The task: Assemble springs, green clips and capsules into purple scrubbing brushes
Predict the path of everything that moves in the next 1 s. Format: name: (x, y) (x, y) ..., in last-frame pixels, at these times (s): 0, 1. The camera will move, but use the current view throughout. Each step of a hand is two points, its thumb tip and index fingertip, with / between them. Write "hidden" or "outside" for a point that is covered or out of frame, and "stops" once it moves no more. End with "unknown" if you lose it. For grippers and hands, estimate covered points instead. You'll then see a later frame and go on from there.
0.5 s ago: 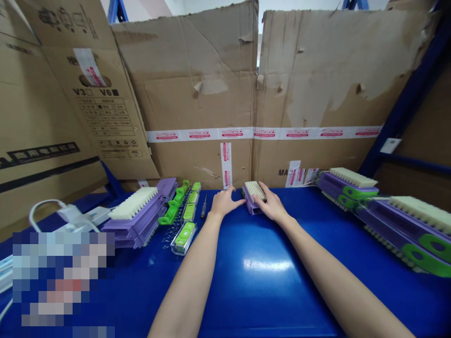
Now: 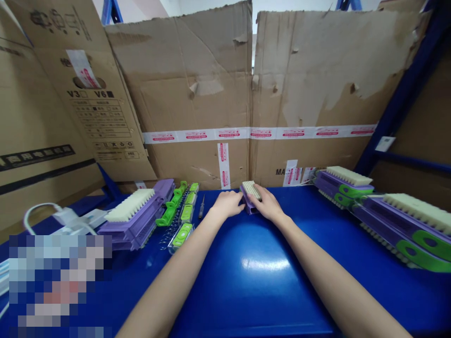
left hand: (245, 204)/(241, 201) (189, 237)/(185, 232)

